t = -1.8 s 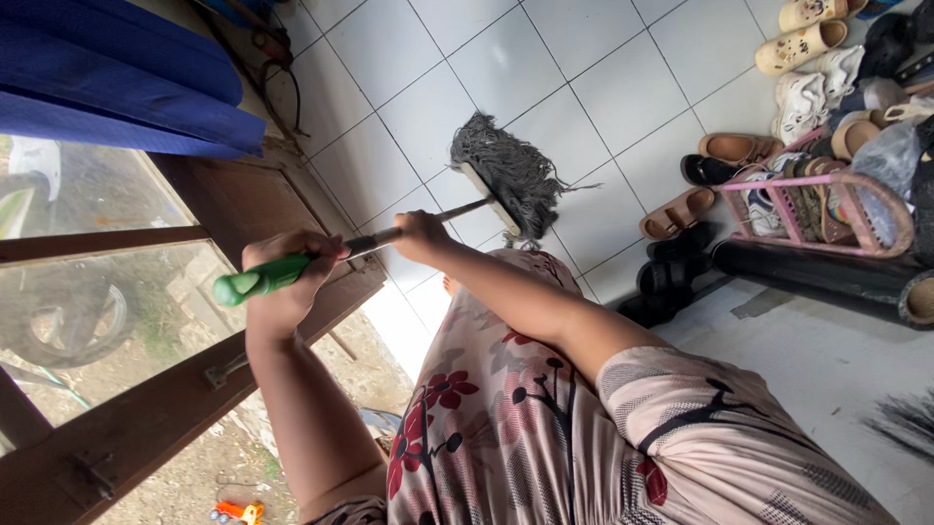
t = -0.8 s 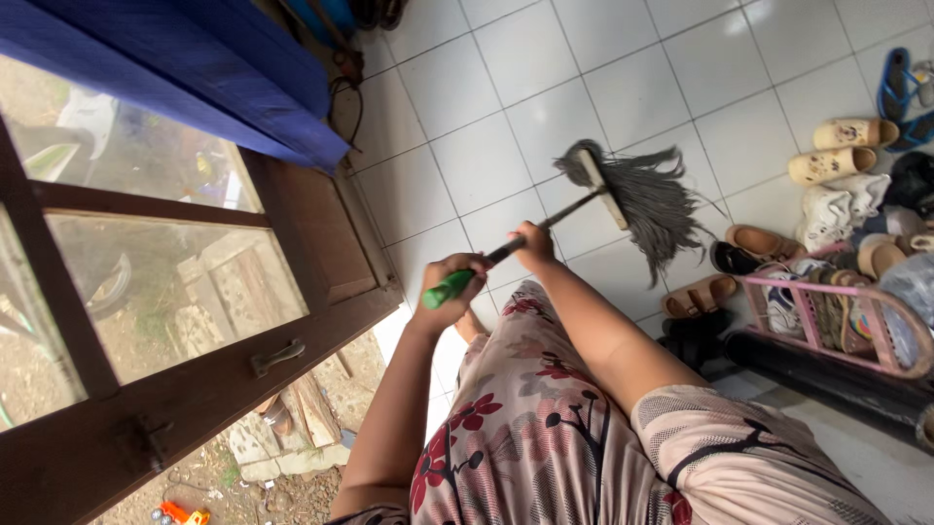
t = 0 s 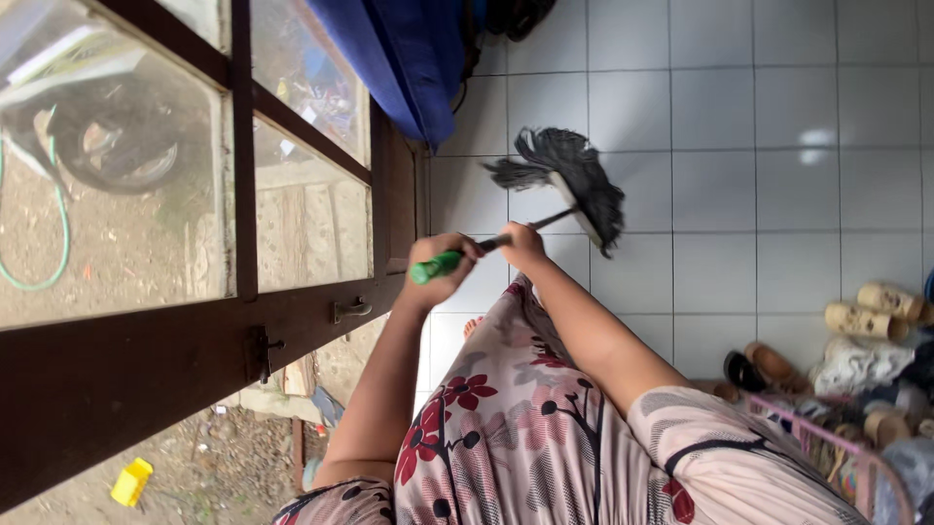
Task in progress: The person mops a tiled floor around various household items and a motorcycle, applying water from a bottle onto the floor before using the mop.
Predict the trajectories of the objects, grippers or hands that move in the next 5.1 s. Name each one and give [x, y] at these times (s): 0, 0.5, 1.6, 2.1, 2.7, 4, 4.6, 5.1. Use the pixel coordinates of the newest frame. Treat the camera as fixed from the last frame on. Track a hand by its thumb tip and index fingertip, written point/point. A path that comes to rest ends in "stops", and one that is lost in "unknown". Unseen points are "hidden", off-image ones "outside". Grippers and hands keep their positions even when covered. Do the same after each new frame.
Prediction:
gray string mop with green grip: [579, 207] [574, 150] [505, 395] [498, 300] outside outside outside outside
left hand: [471, 254]/[471, 254] [499, 238]/[496, 237] outside [571, 461]/[570, 462] outside outside outside outside
right hand: [502, 240]/[502, 237] [510, 210]/[520, 209] [504, 434]/[502, 430] [527, 344]/[523, 340] [554, 515]/[549, 514] [597, 468]/[591, 472] [533, 441]/[527, 448] [599, 506]/[590, 489]

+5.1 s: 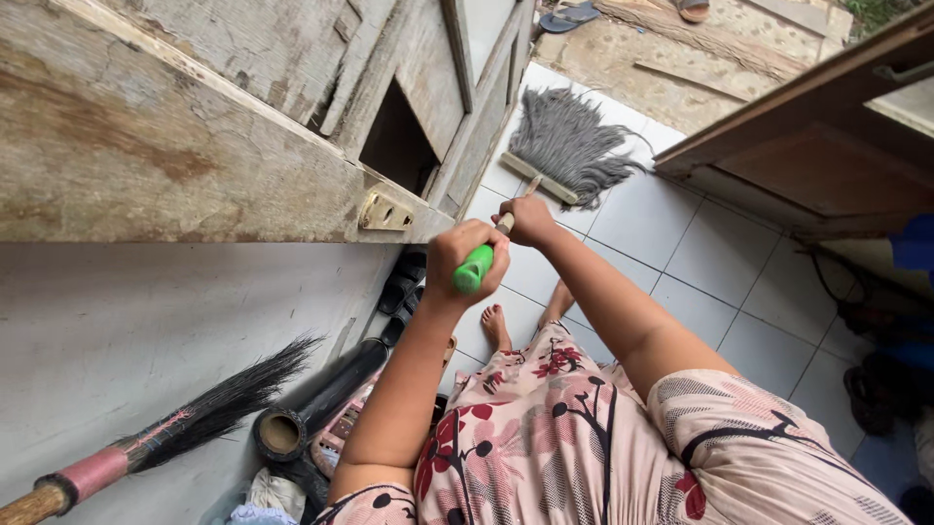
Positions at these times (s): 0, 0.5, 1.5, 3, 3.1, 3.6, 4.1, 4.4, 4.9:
gray string mop with green grip: [541, 176] [594, 153] [607, 192] [511, 269] [518, 273] [632, 320] [570, 241] [616, 251] [796, 309]
left hand: [502, 243]/[499, 245] [564, 215]/[560, 218] [606, 198]/[598, 203] [599, 257]/[563, 241] [598, 262]/[569, 249] [597, 285]/[567, 276] [575, 291]/[546, 282] [608, 296]/[574, 282] [754, 309]/[726, 303]
right hand: [493, 220]/[506, 220] [546, 202]/[549, 197] [550, 214]/[554, 214] [508, 201]/[510, 199] [516, 212]/[526, 212] [574, 271]/[576, 276] [505, 230]/[512, 230] [539, 239]/[545, 233] [681, 279]/[682, 275]

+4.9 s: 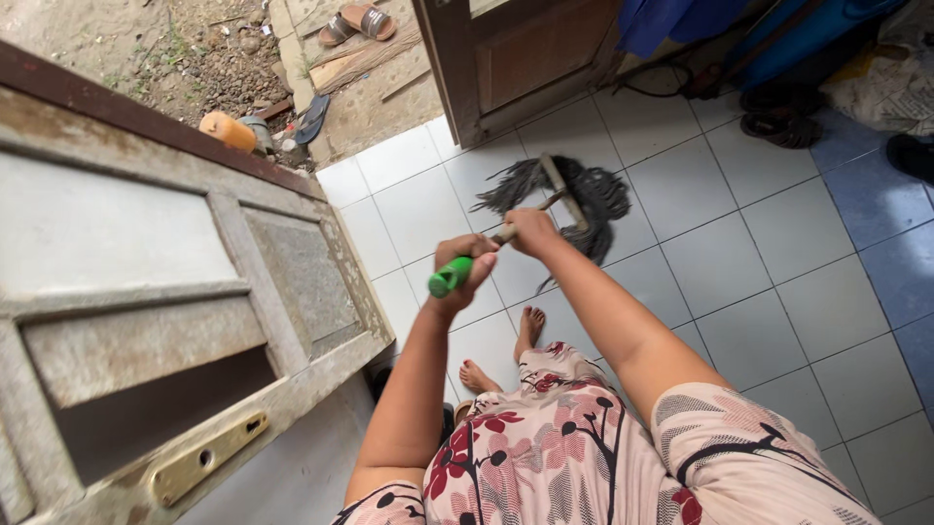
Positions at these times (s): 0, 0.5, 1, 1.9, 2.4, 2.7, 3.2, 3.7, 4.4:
gray string mop with green grip: [565, 191] [646, 115] [520, 169] [666, 114] [693, 166] [599, 194] [621, 270] [649, 407] [535, 259]
left hand: [492, 254]/[477, 267] [576, 232]/[566, 236] [445, 218]/[438, 232] [597, 200]/[581, 205] [590, 198]/[568, 204] [493, 196]/[475, 206] [491, 220]/[474, 220] [582, 320]/[567, 315] [516, 244]/[499, 240]
right hand: [510, 230]/[508, 227] [585, 185]/[582, 184] [435, 217]/[447, 218] [590, 191]/[592, 188] [588, 210]/[592, 209] [503, 211]/[506, 209] [524, 239]/[525, 240] [579, 337]/[579, 342] [487, 226]/[489, 233]

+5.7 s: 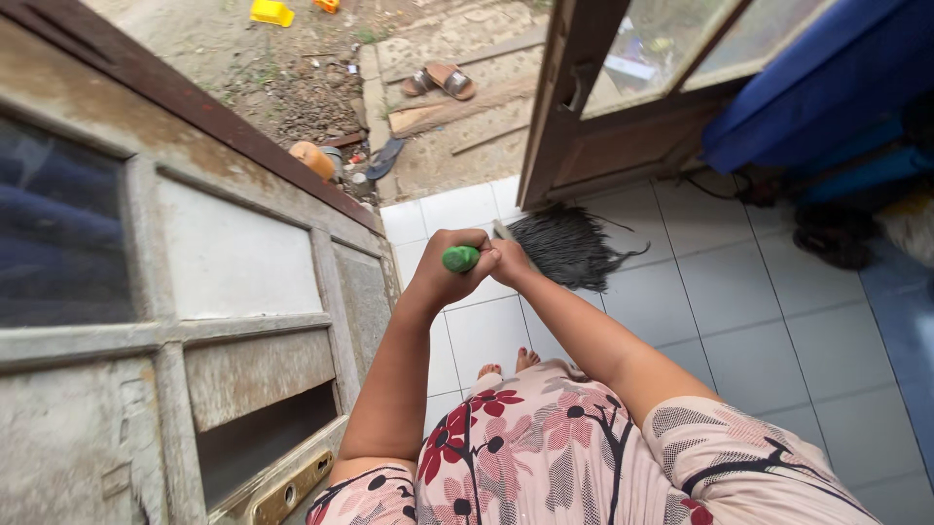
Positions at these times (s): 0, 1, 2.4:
gray string mop with green grip: [514, 241] [455, 186] [480, 204]
left hand: [498, 254]/[485, 260] [444, 82]/[446, 51] [528, 98]/[536, 52]
right hand: [481, 251]/[489, 241] [454, 123]/[456, 129] [529, 114]/[530, 119]

